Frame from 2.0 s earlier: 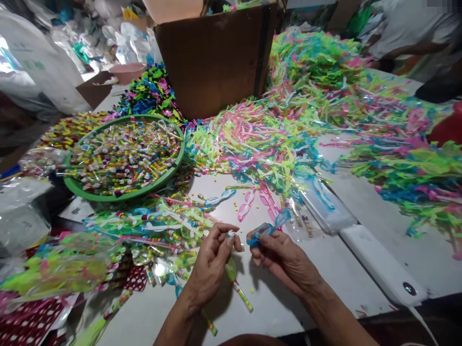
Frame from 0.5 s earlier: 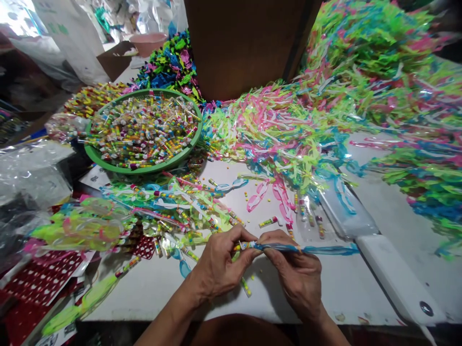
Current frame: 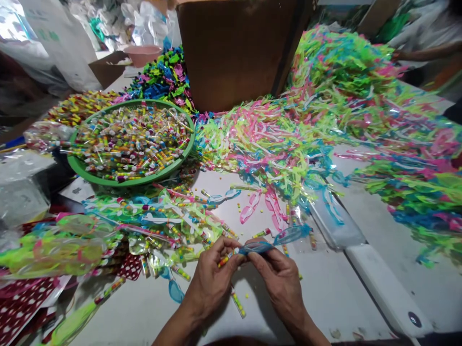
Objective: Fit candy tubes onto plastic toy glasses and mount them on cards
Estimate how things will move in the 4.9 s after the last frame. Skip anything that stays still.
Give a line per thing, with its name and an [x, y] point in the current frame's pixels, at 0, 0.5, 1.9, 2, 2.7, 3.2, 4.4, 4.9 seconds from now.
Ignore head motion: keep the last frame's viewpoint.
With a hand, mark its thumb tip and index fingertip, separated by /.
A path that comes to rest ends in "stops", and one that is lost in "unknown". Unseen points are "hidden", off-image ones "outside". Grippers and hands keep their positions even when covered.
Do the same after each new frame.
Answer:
blue toy glasses: [276, 240] [297, 273] [152, 209] stops
blue toy glasses: hidden hidden [290, 208] [300, 216] [302, 212] [276, 226] [280, 238] [257, 250]
candy tube: [228, 257] [241, 275] hidden hidden hidden hidden hidden hidden
candy tube: hidden hidden hidden hidden [243, 204] [233, 238] [233, 246] [213, 266]
left hand: [243, 254]/[242, 255] [250, 276]/[251, 279] [210, 200]/[218, 205] [219, 194]/[217, 199] [249, 204]/[239, 201] [242, 240]/[243, 231] [245, 249]/[246, 244] [229, 260]/[228, 260]
right hand: [250, 253]/[245, 255] [255, 275]/[252, 271] [284, 207]/[281, 209] [286, 228]/[284, 224] [283, 225]/[279, 221] [254, 237]/[250, 233] [252, 242]/[250, 242] [233, 257]/[230, 261]

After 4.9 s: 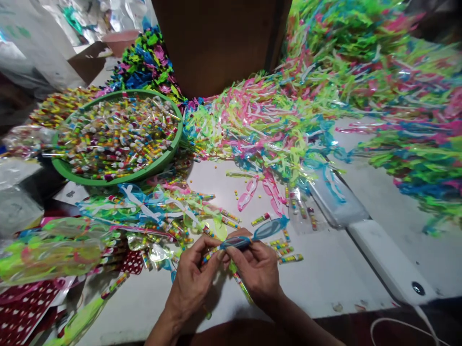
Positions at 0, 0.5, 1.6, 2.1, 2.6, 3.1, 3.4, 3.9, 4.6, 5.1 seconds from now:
blue toy glasses: [254, 236] [140, 195] [140, 195] hidden hidden hidden hidden hidden hidden hidden
pink toy glasses: [274, 192] [274, 192] [274, 192] [295, 193] [296, 222] [298, 240] [293, 233] [296, 238] [299, 254] [293, 253]
candy tube with magenta cap: [261, 220] [261, 220] [242, 217] [246, 219] [249, 229] [246, 244] [247, 240] [242, 244] [233, 254] [234, 258]
candy tube with magenta cap: hidden hidden [236, 208] [235, 221] [232, 229] [238, 240] [234, 236] [232, 240] [231, 246] [229, 254]
left hand: [227, 249]/[226, 248] [166, 200]/[188, 201] [250, 207]/[245, 207] [249, 219]/[248, 212] [251, 228]/[251, 224] [253, 242]/[259, 239] [250, 237]/[254, 237] [249, 241]/[255, 242] [248, 247]/[252, 249] [249, 256]/[250, 254]
right hand: [229, 245]/[227, 249] [287, 228]/[282, 227] [275, 197]/[278, 194] [274, 205]/[277, 212] [263, 230]/[259, 233] [259, 241]/[255, 243] [263, 239]/[258, 244] [261, 240]/[255, 247] [259, 250]/[255, 251] [255, 252]/[252, 253]

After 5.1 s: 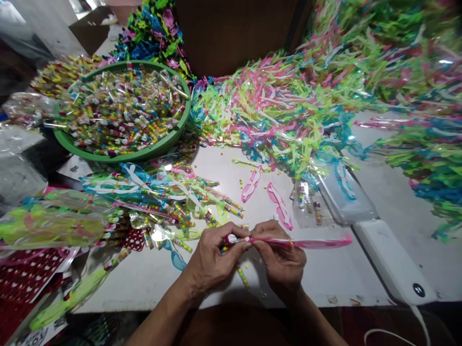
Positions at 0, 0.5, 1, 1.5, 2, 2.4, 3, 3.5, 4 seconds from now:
pink toy glasses: [297, 243] [138, 173] [154, 176] hidden hidden hidden hidden hidden hidden
pink toy glasses: [250, 184] [250, 184] [250, 190] [250, 197] [250, 204] [238, 202] [238, 227] [239, 229] [237, 236]
candy tube with magenta cap: [235, 244] [174, 190] [194, 199] hidden hidden hidden hidden hidden hidden
candy tube with magenta cap: [230, 239] [176, 201] [181, 217] [188, 243] [209, 231] [214, 209] [221, 221] [225, 232] [227, 239]
left hand: [250, 243]/[251, 242] [166, 179]/[182, 174] [181, 198]/[189, 198] [189, 223]/[201, 215] [228, 223]/[233, 222] [231, 203]/[225, 197] [225, 221]/[231, 220] [238, 230]/[239, 227] [234, 240]/[237, 238]
right hand: [256, 240]/[254, 240] [267, 211]/[260, 212] [243, 194]/[240, 196] [251, 199]/[244, 200] [258, 200]/[249, 200] [257, 201]/[239, 200] [244, 227]/[234, 225] [250, 229]/[242, 230] [250, 237]/[244, 241]

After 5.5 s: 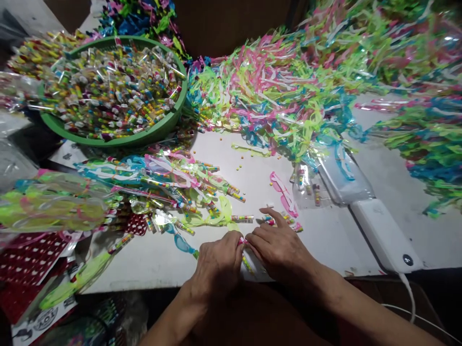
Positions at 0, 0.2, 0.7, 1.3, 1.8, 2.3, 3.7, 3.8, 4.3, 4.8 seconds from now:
pink toy glasses: [244, 241] [245, 245] [108, 142] [147, 162] [137, 162] stops
pink toy glasses: [284, 194] [284, 194] [284, 194] [281, 186] [316, 201] [304, 225] [306, 196] [298, 195] [279, 166] [268, 180]
candy tube with magenta cap: [240, 242] [220, 229] [158, 185] hidden hidden hidden hidden hidden hidden hidden
bunch of candy tubes: [283, 222] [283, 222] [283, 222] [283, 222] [283, 222] [285, 220] [279, 195] [272, 191] [240, 172] [242, 201]
left hand: [240, 244]/[240, 251] [242, 249]/[242, 258] [151, 167]/[166, 166] [130, 143]/[165, 161] [269, 219]/[270, 221] [273, 219]/[270, 214] [273, 205]/[275, 212] [272, 200]/[273, 209] [237, 169]/[235, 177] [252, 199]/[253, 206]
right hand: [252, 237]/[252, 250] [253, 241]/[251, 253] [297, 199]/[285, 188] [290, 192]/[288, 197] [317, 195]/[306, 188] [304, 229]/[298, 229] [290, 194]/[287, 192] [282, 193]/[280, 190] [255, 168]/[255, 167] [249, 191]/[250, 197]

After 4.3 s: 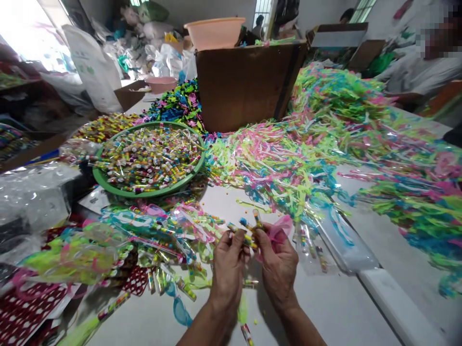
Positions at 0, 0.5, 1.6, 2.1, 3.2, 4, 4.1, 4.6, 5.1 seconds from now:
pink toy glasses: [279, 229] [270, 241] [266, 249] [259, 284] [255, 265] [251, 278] [251, 277] [251, 284] [279, 285]
bunch of candy tubes: [246, 234] [248, 262] [251, 265] [241, 249] [238, 255] [236, 273] [234, 271] [237, 278] [241, 291]
left hand: [244, 230]/[241, 235] [258, 261]/[259, 267] [268, 274]/[265, 287] [250, 239]/[253, 246] [251, 260]/[248, 252] [252, 278]/[257, 272] [253, 277]/[257, 270] [252, 284]/[255, 279] [250, 297]/[258, 290]
right hand: [258, 230]/[258, 227] [254, 252]/[255, 257] [258, 252]/[258, 260] [266, 275]/[249, 252] [269, 262]/[256, 263] [266, 276]/[254, 278] [265, 276]/[253, 278] [269, 284]/[254, 283] [271, 297]/[258, 301]

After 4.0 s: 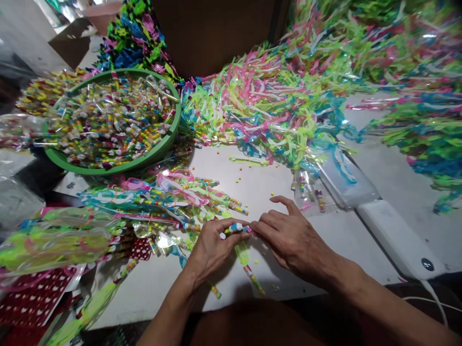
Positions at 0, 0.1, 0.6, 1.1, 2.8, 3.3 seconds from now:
pink toy glasses: [250, 230] [250, 229] [251, 234] [278, 231] [136, 189] [136, 189]
bunch of candy tubes: [232, 230] [230, 229] [234, 234] [239, 244] hidden [234, 218]
candy tube with red cap: hidden hidden hidden hidden [300, 184] [260, 219]
left hand: [250, 231]/[255, 225] [250, 230]/[255, 224] [250, 237]/[253, 231] [249, 247]/[257, 240] unknown
right hand: [264, 228]/[251, 231] [263, 229]/[251, 231] [267, 234]/[252, 235] [270, 244]/[257, 249] [305, 190]/[304, 194] [264, 223]/[265, 229]

